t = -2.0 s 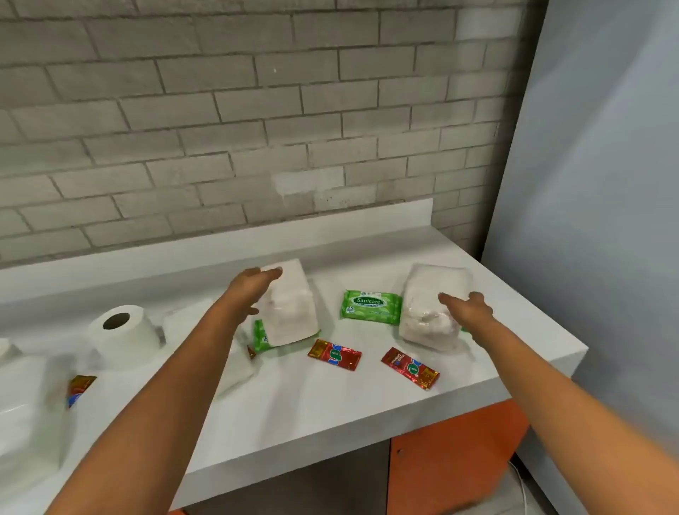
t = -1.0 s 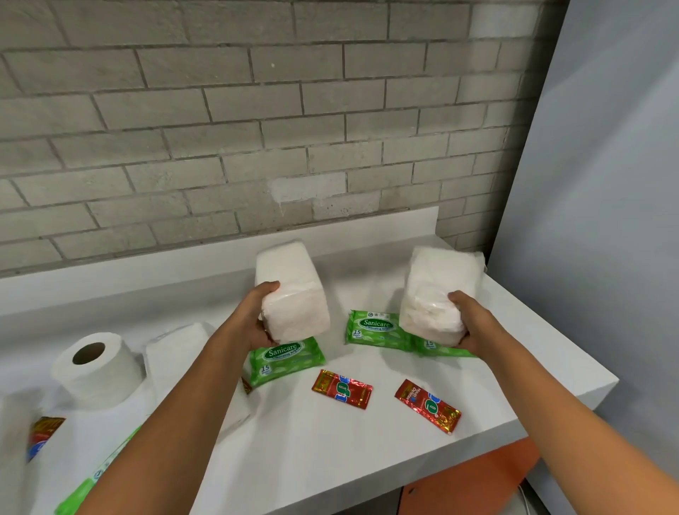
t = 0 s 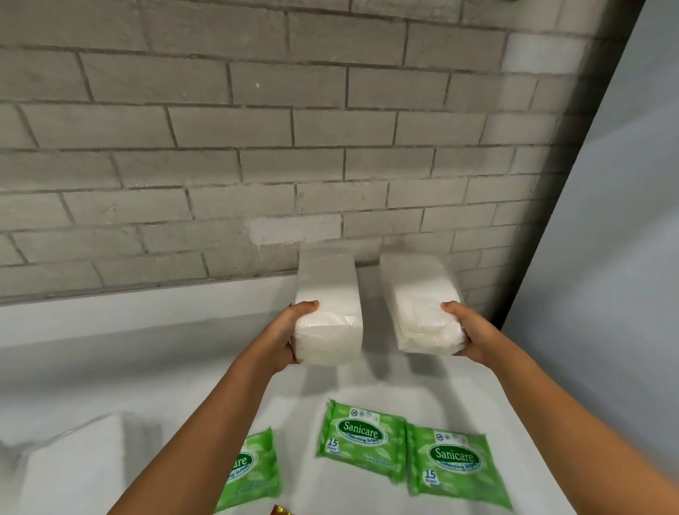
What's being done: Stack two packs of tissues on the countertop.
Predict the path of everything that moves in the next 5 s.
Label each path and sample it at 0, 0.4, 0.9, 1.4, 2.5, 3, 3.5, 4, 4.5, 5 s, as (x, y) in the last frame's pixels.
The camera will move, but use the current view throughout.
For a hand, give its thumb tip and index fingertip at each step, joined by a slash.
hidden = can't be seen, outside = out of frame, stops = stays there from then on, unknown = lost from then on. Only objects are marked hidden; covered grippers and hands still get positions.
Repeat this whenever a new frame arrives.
white tissue pack: (328, 306) (349, 325) (356, 325) (355, 318) stops
white tissue pack: (421, 302) (421, 306) (420, 310) (425, 330) stops
white tissue pack: outside outside outside outside outside outside outside outside outside (59, 403)
white tissue pack: (80, 473) (80, 473) (80, 473) (80, 473) (80, 473) (119, 507) (125, 499) (103, 508) (58, 490) (229, 367)
left hand: (318, 304)/(319, 309) (350, 317)/(345, 321) (361, 318)/(352, 324) (302, 315)/(300, 312) outside outside outside outside outside outside
right hand: (440, 305)/(433, 310) (432, 310)/(427, 316) (432, 309)/(435, 320) (400, 274)/(398, 263) outside/(108, 503) outside/(123, 506) outside/(139, 491) outside/(113, 508) outside/(47, 498) (218, 389)/(221, 377)

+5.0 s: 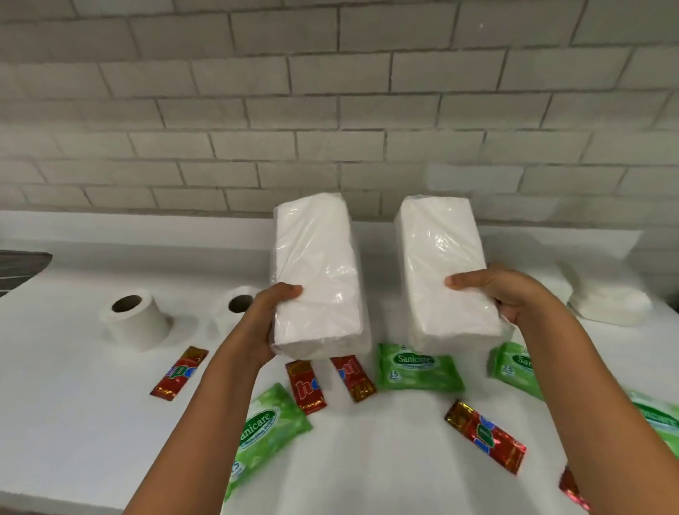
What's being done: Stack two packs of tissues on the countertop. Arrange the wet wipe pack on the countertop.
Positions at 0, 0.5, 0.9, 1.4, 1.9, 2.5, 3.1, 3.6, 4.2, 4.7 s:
white tissue pack: (318, 276) (462, 237) (514, 239) (523, 247) (530, 249) (542, 247) stops
white tissue pack: (448, 274) (629, 247) (656, 251) (618, 267) (615, 265) (615, 258) stops
green wet wipe pack: (517, 368) (517, 368) (517, 368) (517, 368) (517, 368) (517, 368) (517, 368) (515, 370) (386, 298) (312, 267)
green wet wipe pack: (652, 417) (652, 417) (652, 417) (652, 417) (652, 417) (652, 417) (652, 417) (629, 414) (479, 323) (386, 271)
left hand: (303, 292)/(310, 286) (471, 236)/(477, 241) (526, 226)/(531, 229) (534, 232)/(532, 240) (533, 236)/(530, 246) (521, 261)/(506, 252) (532, 404)/(539, 348) (507, 391)/(516, 342) (378, 318)/(383, 273) (306, 279)/(309, 249)
right hand: (445, 286)/(445, 278) (633, 251)/(628, 247) (654, 240)/(654, 247) (617, 247)/(617, 266) (628, 239)/(623, 260) outside (631, 443)/(617, 380) (622, 444)/(619, 379) (466, 349)/(468, 294) (382, 290)/(379, 255)

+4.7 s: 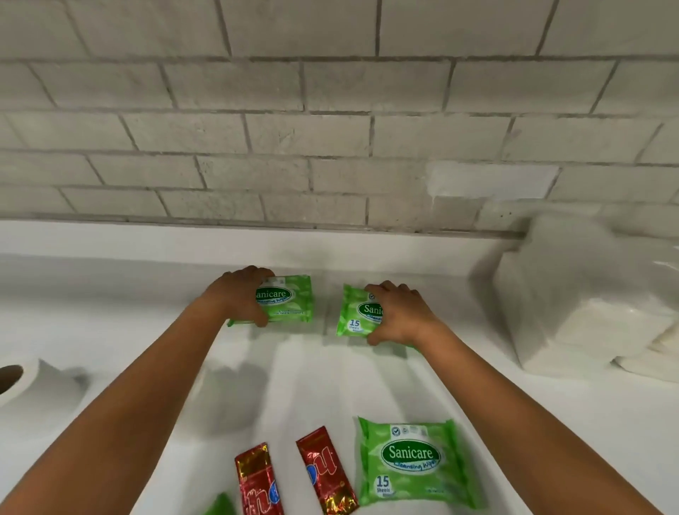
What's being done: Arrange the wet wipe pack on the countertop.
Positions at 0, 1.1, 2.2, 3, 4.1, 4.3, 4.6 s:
green wet wipe pack: (276, 299) (245, 299) (234, 312) stops
green wet wipe pack: (371, 313) (318, 298) (317, 313) stops
green wet wipe pack: (414, 462) (414, 462) (414, 462) (365, 389) (323, 293) (326, 296) (319, 292)
green wet wipe pack: (221, 507) (221, 507) (221, 507) (237, 446) (242, 294) stops
left hand: (264, 325)/(271, 277) (249, 299)/(247, 263) outside outside/(211, 398) (227, 310)/(245, 270) (228, 315)/(246, 275) (232, 310)/(237, 267)
right hand: (366, 339)/(363, 286) (314, 311)/(316, 278) (405, 501)/(397, 413) (357, 432)/(365, 352) (321, 310)/(320, 273) (325, 317)/(324, 278) (298, 309)/(298, 265)

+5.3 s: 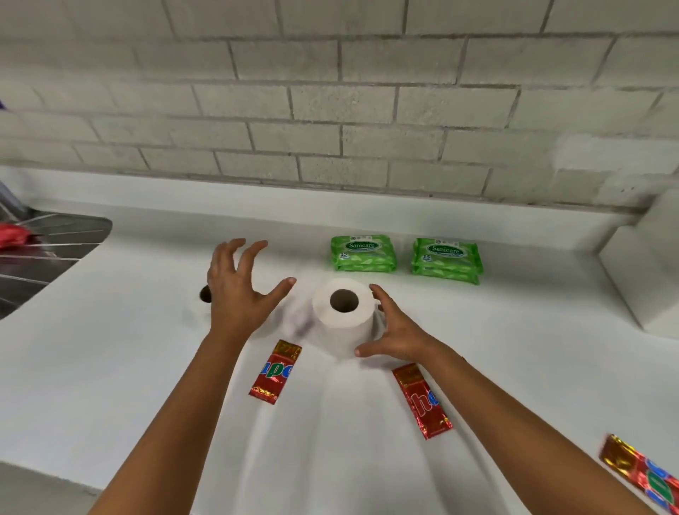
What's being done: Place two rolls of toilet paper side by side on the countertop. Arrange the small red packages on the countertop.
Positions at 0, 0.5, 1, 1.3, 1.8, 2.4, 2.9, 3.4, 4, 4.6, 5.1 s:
larger toilet paper roll: (344, 315) (343, 315) (380, 301) (470, 290) (594, 276) (587, 263) stops
smaller toilet paper roll: (209, 301) (222, 302) (300, 272) (392, 259) (529, 256) (527, 254) (525, 259) stops
small red sachet: (422, 400) (422, 400) (422, 400) (422, 400) (422, 400) (422, 400) (422, 400) (422, 400) (410, 391) (387, 335) (308, 287)
small red sachet: (467, 384) (467, 384) (467, 384) (467, 384) (467, 384) (467, 384) (467, 384) (467, 384) (448, 393) (434, 349) (352, 299)
left hand: (293, 278)/(264, 246) (245, 314)/(184, 284) (314, 285)/(284, 246) (414, 274)/(384, 229) (554, 272)/(520, 237) (549, 272)/(509, 242) (526, 288)/(512, 269) (438, 382)/(408, 348) (422, 415)/(419, 371) (396, 342)/(390, 321) (300, 289)/(300, 275)
right hand: (354, 356)/(371, 287) (329, 348)/(354, 299) (361, 323)/(395, 287) (455, 305)/(499, 275) (570, 284)/(616, 266) (564, 270)/(598, 258) (541, 320)/(561, 314) (474, 392)/(485, 377) (460, 414)/(463, 398) (436, 360)/(436, 350) (340, 301)/(353, 275)

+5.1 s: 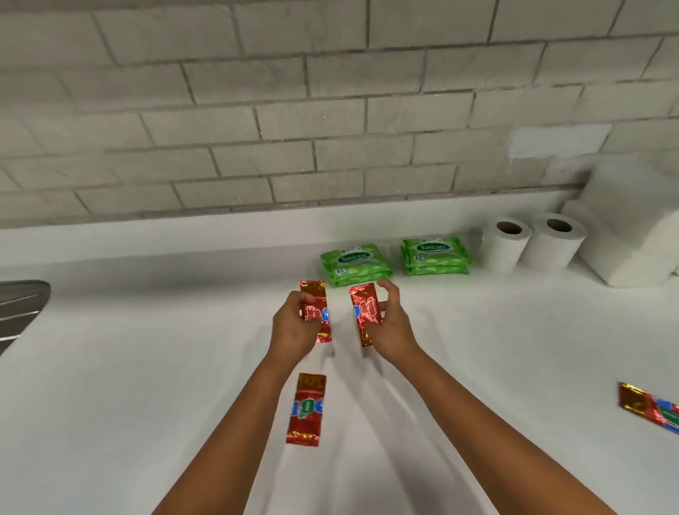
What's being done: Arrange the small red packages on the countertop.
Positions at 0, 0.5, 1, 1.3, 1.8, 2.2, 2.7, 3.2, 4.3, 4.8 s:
small red sachet: (650, 407) (650, 407) (650, 407) (650, 407) (650, 407) (650, 407) (652, 406) (639, 401) (242, 319) (207, 279)
small red sachet: (308, 409) (308, 409) (308, 409) (308, 409) (308, 409) (308, 409) (323, 404) (355, 402) (173, 327) (170, 286)
small red sachet: (315, 310) (246, 284) (251, 276) (245, 274) stops
small red sachet: (366, 312) (286, 287) (282, 277) stops
left hand: (313, 313)/(311, 299) (240, 288)/(242, 273) (249, 278)/(245, 268) (238, 272)/(237, 268) (293, 343)/(285, 325) (323, 394)/(314, 364) (333, 404)/(313, 394) (356, 392)/(355, 396) (180, 326)/(169, 300) (173, 287)/(168, 270)
right hand: (357, 317)/(364, 287) (286, 298)/(282, 278) (279, 279)/(283, 268) (282, 283)/(279, 272) (356, 334)/(350, 321) (489, 358)/(485, 340) (649, 412)/(646, 394) (639, 405)/(634, 388) (249, 318)/(236, 306) (211, 285)/(208, 268)

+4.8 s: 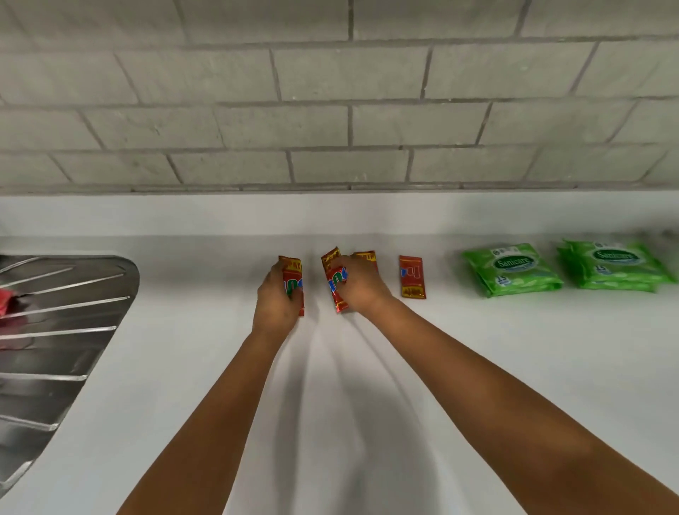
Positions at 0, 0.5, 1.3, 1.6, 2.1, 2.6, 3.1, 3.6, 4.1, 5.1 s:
small red sachet: outside outside outside outside outside outside outside (675, 368) (369, 305) (271, 270)
small red sachet: (292, 285) (307, 273) (309, 276) (309, 276) (309, 276) (309, 276) (309, 276) (309, 276) (309, 276) hidden
left hand: (296, 286)/(286, 263) (309, 269)/(301, 259) (575, 317)/(572, 294) outside outside outside outside (539, 366)/(520, 338) (294, 302)/(289, 288) (243, 289)/(242, 278)
right hand: (341, 287)/(332, 263) (335, 266)/(340, 256) (606, 309)/(599, 289) outside outside outside outside (666, 360)/(634, 336) (367, 309)/(358, 288) (273, 269)/(276, 251)

